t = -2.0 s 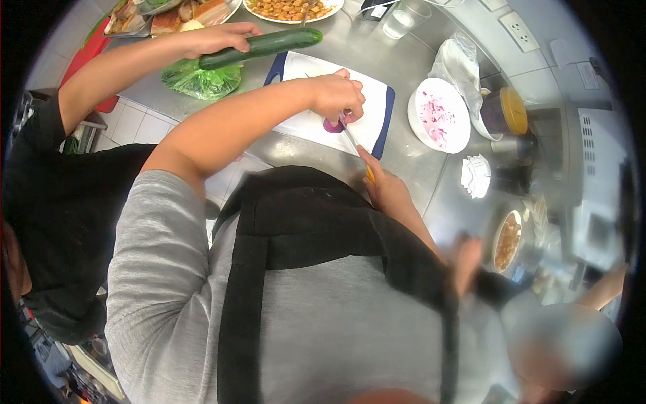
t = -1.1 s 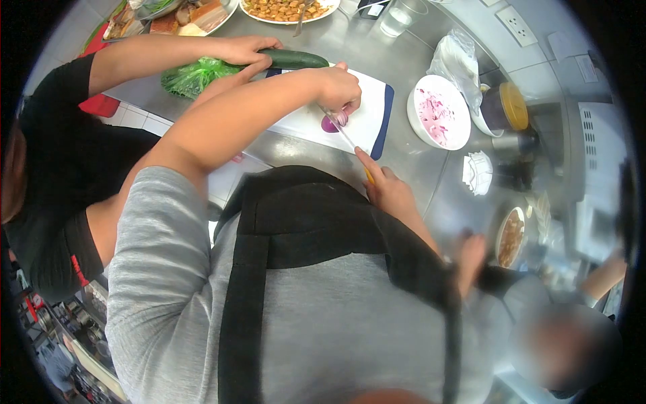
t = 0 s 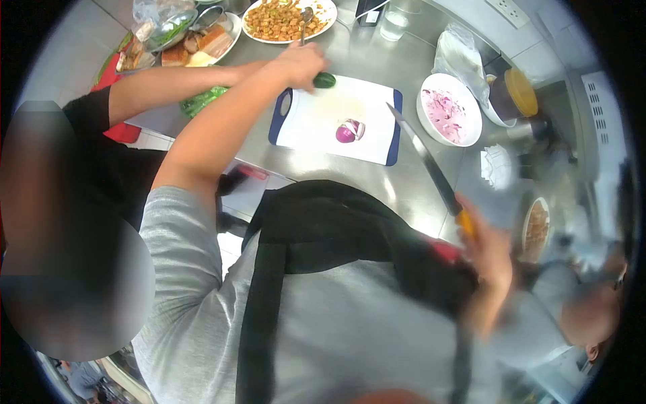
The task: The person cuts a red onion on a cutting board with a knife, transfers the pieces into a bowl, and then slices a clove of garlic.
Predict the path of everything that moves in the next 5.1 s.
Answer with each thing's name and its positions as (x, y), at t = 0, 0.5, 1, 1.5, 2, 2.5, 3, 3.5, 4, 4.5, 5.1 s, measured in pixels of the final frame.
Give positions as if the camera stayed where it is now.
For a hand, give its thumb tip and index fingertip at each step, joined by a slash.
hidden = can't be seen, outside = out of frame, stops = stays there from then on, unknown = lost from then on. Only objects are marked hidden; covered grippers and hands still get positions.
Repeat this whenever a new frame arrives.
large knife with yellow handle: (437, 177) (350, 132) (328, 130) (327, 131) (409, 169) (405, 163) (406, 160) (405, 157) (401, 155) (414, 206) (402, 197)
left hand: (308, 90)/(320, 73) (292, 94)/(289, 74) (298, 99)/(291, 79) (298, 97)/(291, 73) (362, 129)/(371, 121) (361, 134)/(368, 128) (362, 131)/(368, 125) (346, 129)/(350, 124) (342, 123)/(357, 123) (346, 127)/(362, 124) (351, 125)/(358, 122)
right hand: (462, 236)/(462, 199) (378, 192)/(374, 152) (348, 187)/(345, 149) (345, 173)/(341, 138) (415, 223)/(423, 189) (409, 212)/(419, 183) (408, 211)/(419, 181) (407, 211)/(418, 180) (408, 209)/(417, 177) (436, 244)/(434, 221) (430, 228)/(422, 208)

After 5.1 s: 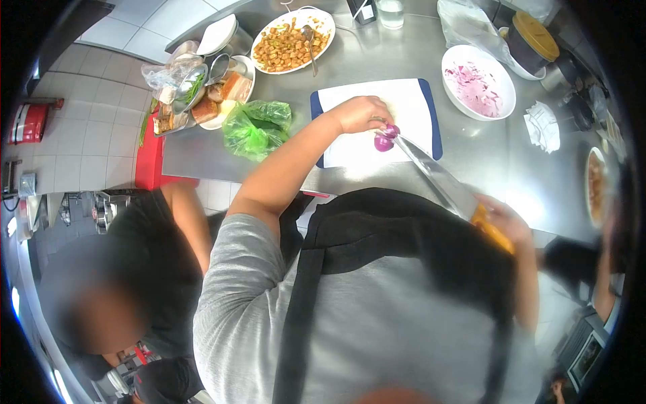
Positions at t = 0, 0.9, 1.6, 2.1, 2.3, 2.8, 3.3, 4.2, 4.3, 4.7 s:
large knife with yellow handle: (452, 188) (449, 186) (450, 182) (461, 183) (469, 178) (468, 196) (471, 198) (458, 208) (455, 207) (453, 209)
small piece of red onion: (392, 131) (397, 129) (401, 125) (401, 125) (401, 125) (406, 126) (404, 126) (404, 122) (404, 122) (401, 116)
left hand: (384, 130)/(391, 125) (383, 123)/(390, 120) (372, 130)/(382, 126) (373, 146)/(386, 133) (375, 152)/(391, 131) (396, 130)/(405, 125) (396, 132)/(403, 125) (398, 129)/(403, 125) (398, 129)/(405, 125) (397, 118)/(405, 112)
right hand: (484, 215)/(475, 195) (485, 206)/(472, 193) (485, 207)/(471, 190) (498, 216)/(488, 196) (501, 213)/(492, 191) (499, 223)/(489, 203) (502, 226)/(491, 207) (486, 241)/(480, 219) (481, 243)/(477, 220) (474, 248)/(471, 223)

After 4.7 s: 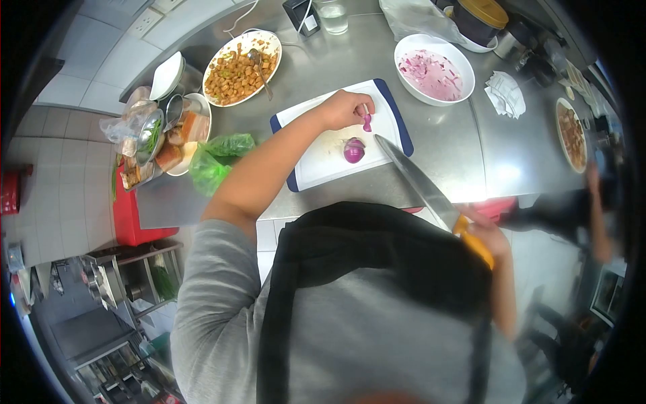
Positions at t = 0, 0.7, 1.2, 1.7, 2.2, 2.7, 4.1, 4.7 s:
large knife with yellow handle: (436, 199) (420, 196) (424, 190) (435, 189) (429, 166) (421, 155) (413, 150) (400, 149)
left hand: (362, 123)/(369, 116) (362, 123)/(368, 123) (365, 126)/(370, 124) (350, 150)/(359, 139) (349, 158)/(361, 132) (348, 156)/(360, 133) (346, 154)/(357, 138) (348, 157)/(352, 143)
right hand: (466, 230)/(457, 208) (446, 227)/(439, 205) (454, 217)/(444, 198) (465, 215)/(454, 194) (458, 203)/(453, 178) (475, 193)/(462, 170) (453, 168)/(449, 152) (437, 169)/(434, 153)

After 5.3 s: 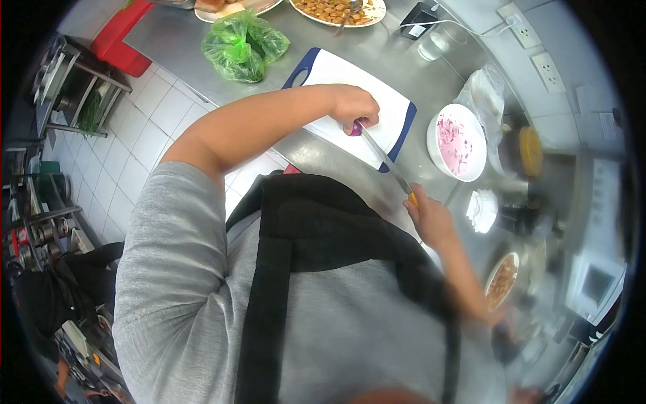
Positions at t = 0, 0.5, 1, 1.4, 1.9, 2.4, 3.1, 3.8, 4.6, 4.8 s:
large knife with yellow handle: (389, 164) (385, 162) (382, 157) (387, 157) (381, 158) (386, 157) (378, 157) (413, 183) (391, 150) (380, 149)
red onion: (355, 128) (355, 125) (353, 123) (354, 123) (355, 121) (355, 121) (354, 120) (357, 117) stops
left hand: (344, 129)/(356, 122) (343, 129)/(355, 122) (343, 127)/(352, 118) (344, 127)/(354, 120) (344, 127)/(351, 117) (344, 127)/(356, 121) (344, 126)/(352, 116) (343, 125)/(368, 111) (343, 124)/(361, 91) (352, 128)/(366, 97)
right hand: (406, 205)/(412, 187) (401, 199)/(409, 187) (399, 192)/(405, 180) (406, 196)/(413, 181) (397, 193)/(404, 180) (403, 194)/(410, 179) (393, 191)/(400, 179) (433, 231)/(441, 219) (389, 202)/(399, 191) (377, 201)/(389, 188)

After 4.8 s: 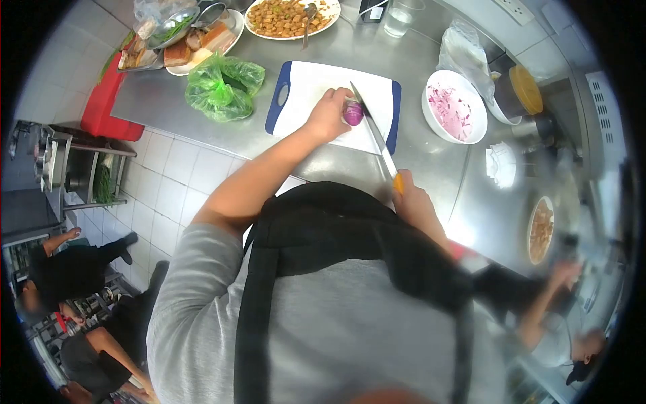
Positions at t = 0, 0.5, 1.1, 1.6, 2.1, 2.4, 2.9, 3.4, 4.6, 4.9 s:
large knife with yellow handle: (381, 141) (380, 138) (375, 136) (382, 145) (376, 136) (374, 135) (374, 133) (373, 123) (364, 123) (366, 125)
left hand: (349, 130)/(351, 96) (353, 129)/(356, 104) (357, 127)/(358, 102) (357, 122)/(357, 107) (355, 121)/(355, 105) (355, 121)/(354, 106) (354, 119)/(354, 108) stops
right hand: (393, 190)/(401, 175) (390, 189)/(400, 174) (388, 190)/(397, 167) (399, 201)/(402, 166) (394, 191)/(398, 160) (389, 189)/(393, 160) (393, 193)/(397, 160) (389, 179)/(393, 148) (380, 178)/(381, 146) (384, 175)/(387, 147)

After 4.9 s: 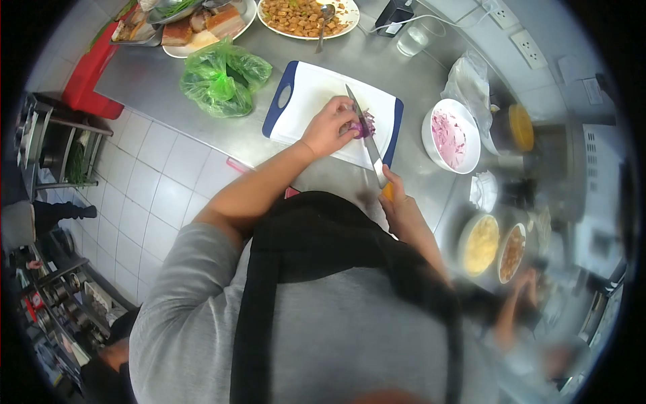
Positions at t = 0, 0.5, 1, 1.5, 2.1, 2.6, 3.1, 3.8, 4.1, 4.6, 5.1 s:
large knife with yellow handle: (370, 144) (367, 144) (377, 153) (379, 152) (376, 155) (368, 138) (374, 151) (371, 144) (368, 143) (368, 139) (359, 135)
right hand: (381, 197)/(388, 169) (375, 200)/(383, 170) (390, 212)/(397, 181) (393, 219)/(401, 185) (390, 219)/(395, 185) (384, 194)/(389, 164) (391, 213)/(396, 180) (391, 203)/(393, 171) (386, 199)/(389, 169) (389, 200)/(392, 168) (376, 188)/(379, 159)

